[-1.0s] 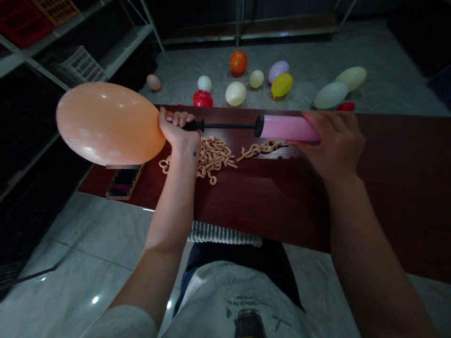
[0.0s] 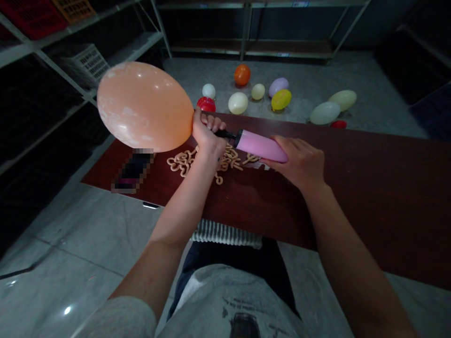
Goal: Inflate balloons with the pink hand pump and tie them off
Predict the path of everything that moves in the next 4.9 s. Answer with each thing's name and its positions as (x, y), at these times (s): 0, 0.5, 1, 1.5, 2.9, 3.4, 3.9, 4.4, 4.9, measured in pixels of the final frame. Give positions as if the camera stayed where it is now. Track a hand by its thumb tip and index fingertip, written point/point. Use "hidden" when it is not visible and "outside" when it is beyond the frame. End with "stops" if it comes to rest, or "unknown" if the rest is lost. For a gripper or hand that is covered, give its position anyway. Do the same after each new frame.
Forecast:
peach balloon: (144, 107) (128, 117) (123, 118) (147, 112) (115, 114) (141, 104) (143, 113) (129, 120) (137, 118)
pink hand pump: (257, 146) (277, 138) (283, 137) (262, 149) (284, 137) (261, 147) (257, 144) (284, 137) (276, 140)
left hand: (196, 102)/(205, 124) (180, 105)/(184, 123) (174, 106)/(182, 123) (194, 102)/(203, 126) (170, 105)/(184, 119) (197, 104)/(209, 127) (192, 107)/(203, 124) (177, 103)/(188, 123) (180, 100)/(192, 123)
right hand: (263, 158)/(273, 139) (287, 149)/(297, 126) (291, 148)/(300, 128) (267, 160)/(276, 144) (289, 149)/(304, 127) (266, 160)/(277, 144) (264, 156)/(276, 138) (294, 149)/(305, 127) (282, 151)/(296, 132)

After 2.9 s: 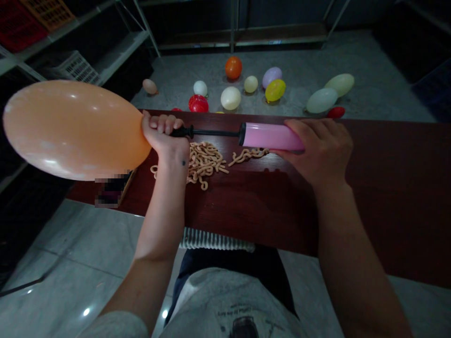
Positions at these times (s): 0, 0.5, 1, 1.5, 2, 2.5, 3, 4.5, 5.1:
peach balloon: (76, 130) (103, 116) (113, 124) (98, 133) (104, 131) (125, 132) (110, 135) (90, 78) hidden
pink hand pump: (265, 136) (243, 149) (239, 146) (265, 136) (257, 140) (236, 150) (247, 145) (252, 138) (271, 128)
left hand: (142, 112)/(157, 126) (169, 110)/(184, 133) (168, 112)/(179, 129) (151, 109)/(164, 129) (152, 106)/(167, 130) (176, 113)/(188, 135) (157, 112)/(172, 133) (170, 78)/(182, 103) outside/(173, 32)
right hand: (273, 148)/(287, 124) (250, 162)/(262, 143) (249, 157)/(260, 136) (278, 149)/(288, 124) (266, 151)/(279, 130) (244, 161)/(253, 144) (260, 152)/(269, 132) (260, 149)/(267, 138) (266, 145)/(274, 135)

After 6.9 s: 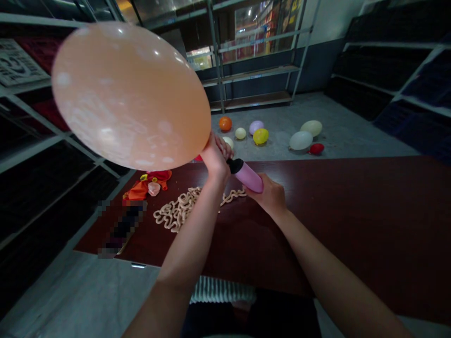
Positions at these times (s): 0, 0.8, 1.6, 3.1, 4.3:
peach balloon: (132, 97) (67, 166) (130, 104) (139, 102) (21, 116)
pink hand pump: (246, 175) (227, 191) (246, 174) (245, 172) (227, 187)
left hand: (204, 123)/(214, 148) (138, 155)/(150, 171) (202, 127)/(213, 147) (184, 98)/(197, 128) (118, 118)/(132, 147)
right hand: (246, 186)/(254, 177) (239, 200)/(243, 188) (246, 186)/(254, 178) (243, 185)/(252, 178) (236, 197)/(240, 186)

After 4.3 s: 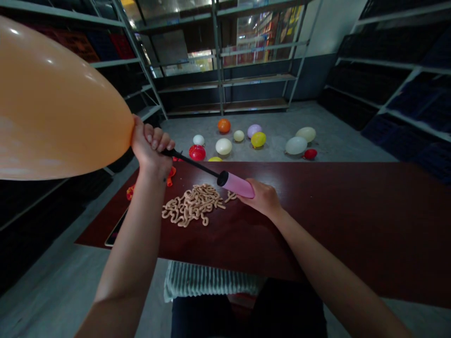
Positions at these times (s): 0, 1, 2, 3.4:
peach balloon: (56, 105) (142, 137) (115, 80) (44, 110)
pink hand pump: (234, 183) (237, 180) (245, 174) (234, 183)
left hand: (139, 113)/(150, 141) (196, 144)/(202, 160) (180, 102)/(190, 129) (124, 115)/(141, 144)
right hand: (240, 194)/(244, 184) (241, 191)/(246, 182) (244, 187)/(250, 178) (241, 194)/(245, 181)

